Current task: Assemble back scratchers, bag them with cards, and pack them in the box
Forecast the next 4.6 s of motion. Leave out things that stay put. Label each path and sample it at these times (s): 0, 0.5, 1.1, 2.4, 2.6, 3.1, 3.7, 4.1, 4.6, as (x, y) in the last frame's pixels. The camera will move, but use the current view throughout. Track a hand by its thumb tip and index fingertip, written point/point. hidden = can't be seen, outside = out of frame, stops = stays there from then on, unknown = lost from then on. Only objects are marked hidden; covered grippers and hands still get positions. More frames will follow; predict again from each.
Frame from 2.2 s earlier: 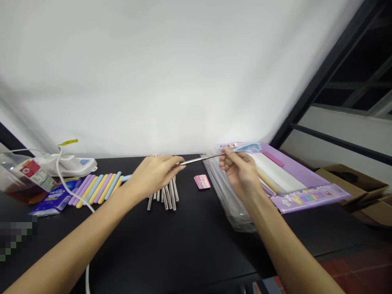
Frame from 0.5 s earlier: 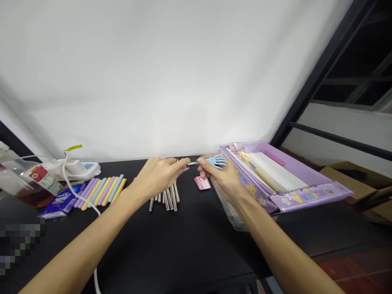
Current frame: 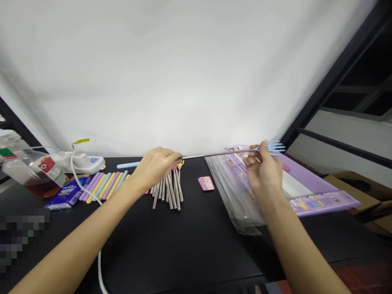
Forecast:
blue back scratcher: (201, 156) (199, 153) (209, 157) (196, 155) (191, 151) (212, 153) (197, 167) (199, 167) (200, 176)
clear plastic bag: hidden hidden hidden (230, 187) (202, 197) (183, 194) (154, 165) (162, 169) (160, 165)
left hand: (177, 159)/(178, 158) (186, 155)/(184, 156) (199, 164)/(195, 159) (186, 168)/(190, 171) (185, 165)/(193, 162) (182, 165)/(184, 160) (160, 155)/(155, 142) (166, 162)/(161, 148) (166, 160)/(159, 149)
right hand: (268, 137)/(262, 148) (252, 144)/(249, 152) (241, 144)/(234, 152) (222, 161)/(219, 159) (189, 169)/(185, 168) (208, 147)/(205, 157) (202, 174)/(196, 169) (204, 174)/(202, 168) (207, 179)/(203, 175)

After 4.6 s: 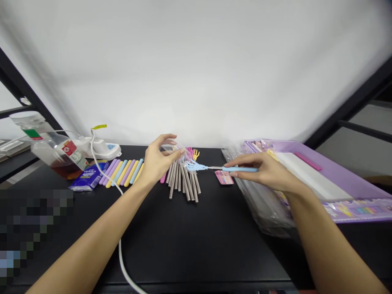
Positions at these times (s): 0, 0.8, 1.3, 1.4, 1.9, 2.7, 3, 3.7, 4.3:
blue back scratcher: (222, 168) (219, 162) (196, 159) (193, 160) (189, 153) (177, 143) (174, 144) (184, 148) (181, 147)
clear plastic bag: (179, 154) (181, 154) (177, 152) (177, 154) (187, 150) (175, 141) (177, 147) (185, 150) (184, 150)
left hand: (186, 149)/(178, 138) (191, 149)/(181, 141) (182, 142)/(176, 137) (180, 141)/(174, 134) (206, 160)/(206, 150) (195, 150)/(192, 140) (192, 147)/(187, 140) (203, 155)/(200, 147) (198, 150)/(194, 144)
right hand: (231, 173)/(226, 168) (227, 167)/(223, 161) (220, 176)/(215, 168) (220, 182)/(214, 172) (205, 187)/(217, 166) (207, 175)/(210, 171) (213, 177)/(214, 177) (217, 180)/(230, 177) (217, 196)/(218, 181)

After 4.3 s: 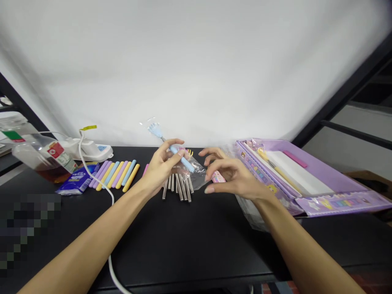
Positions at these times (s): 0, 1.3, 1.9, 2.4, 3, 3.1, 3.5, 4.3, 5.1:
blue back scratcher: (172, 148) (198, 192) (204, 218) (204, 221) (206, 232) (206, 234) (203, 237) (200, 237) (199, 239)
clear plastic bag: (175, 151) (200, 190) (208, 218) (209, 221) (208, 225) (209, 227) (206, 226) (205, 227) (204, 232)
pink label card: (218, 177) (218, 177) (218, 177) (218, 177) (225, 160) (211, 161) (205, 152) (202, 162) (198, 168)
left hand: (189, 151)/(185, 145) (182, 149)/(170, 146) (196, 164)/(186, 147) (199, 168)/(193, 148) (205, 177)/(197, 147) (207, 179)/(200, 149) (209, 182)/(199, 143) (208, 181)/(198, 144) (205, 180)/(196, 148)
right hand: (207, 195)/(208, 181) (216, 214)/(223, 208) (218, 183)/(213, 168) (220, 182)/(211, 169) (220, 165)/(221, 153) (214, 161)/(220, 154) (214, 151)/(214, 148) (206, 157)/(206, 155) (203, 164)/(205, 163)

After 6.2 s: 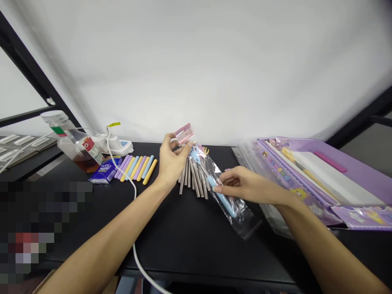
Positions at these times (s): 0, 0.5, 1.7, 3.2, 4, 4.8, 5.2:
blue back scratcher: (212, 181) (206, 177) (198, 161) (323, 144) (306, 179) (306, 179) hidden
clear plastic bag: (216, 183) (210, 176) (200, 160) (326, 144) (301, 173) stops
pink label card: (184, 134) (180, 129) (163, 130) (300, 108) (281, 144) stops
left hand: (196, 142)/(184, 137) (193, 143)/(179, 136) (182, 138)/(178, 138) (289, 162)/(294, 161) (288, 160)/(286, 158) (183, 153)/(184, 155) (181, 166)/(181, 166)
right hand: (214, 192)/(225, 197) (211, 186)/(214, 187) (219, 191)/(231, 200) (329, 150)/(324, 148) (299, 165)/(301, 165) (210, 167)/(211, 165) (195, 169)/(200, 159)

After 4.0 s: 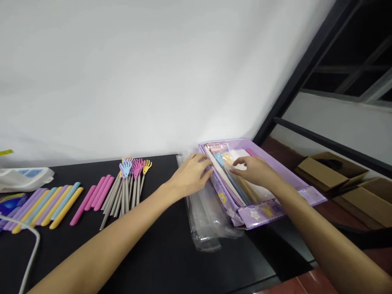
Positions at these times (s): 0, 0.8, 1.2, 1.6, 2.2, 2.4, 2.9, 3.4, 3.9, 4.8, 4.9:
pink handle grip: hidden hidden hidden hidden (83, 197) (83, 197) (83, 197) (87, 183) (93, 196) (83, 203) (80, 205)
metal rod with pink claw: hidden hidden hidden hidden (146, 189) (146, 189) (146, 189) (145, 175) (155, 159) (163, 176) (161, 179)
left hand: (212, 169)/(214, 166) (109, 179)/(113, 179) (107, 195)/(112, 192) (113, 201)/(117, 197) (94, 188)/(102, 189) (86, 185)/(97, 183) (103, 195)/(102, 196) (100, 184)/(100, 193) (109, 201)/(117, 188) (109, 199)/(123, 182) (107, 199)/(122, 183)
right hand: (230, 167)/(233, 166) (143, 188)/(143, 187) (126, 194)/(137, 179) (133, 191)/(140, 180) (147, 190)/(145, 180) (148, 191)/(146, 182) (146, 189)/(147, 181) (141, 184)/(146, 173) (144, 162)/(147, 157) (151, 160)/(145, 180) (147, 163)/(142, 182)

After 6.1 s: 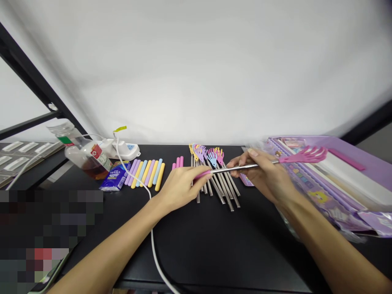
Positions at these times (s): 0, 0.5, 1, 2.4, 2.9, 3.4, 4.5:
pink handle grip: (198, 176) (198, 178) (198, 181) (211, 181) (209, 168) (212, 171) (192, 160)
metal rod with pink claw: (269, 163) (267, 165) (269, 168) (248, 167) (248, 161) (248, 164) (260, 147)
left hand: (211, 174)/(212, 174) (212, 177)/(211, 182) (213, 180)/(204, 193) (224, 180)/(218, 188) (209, 171)/(211, 166) (212, 168)/(206, 183) (205, 164)/(208, 156)
right hand: (246, 149)/(242, 166) (243, 154)/(237, 159) (243, 157)/(237, 159) (237, 154)/(246, 177) (249, 161)/(255, 170) (247, 166)/(246, 170) (262, 144)/(262, 148)

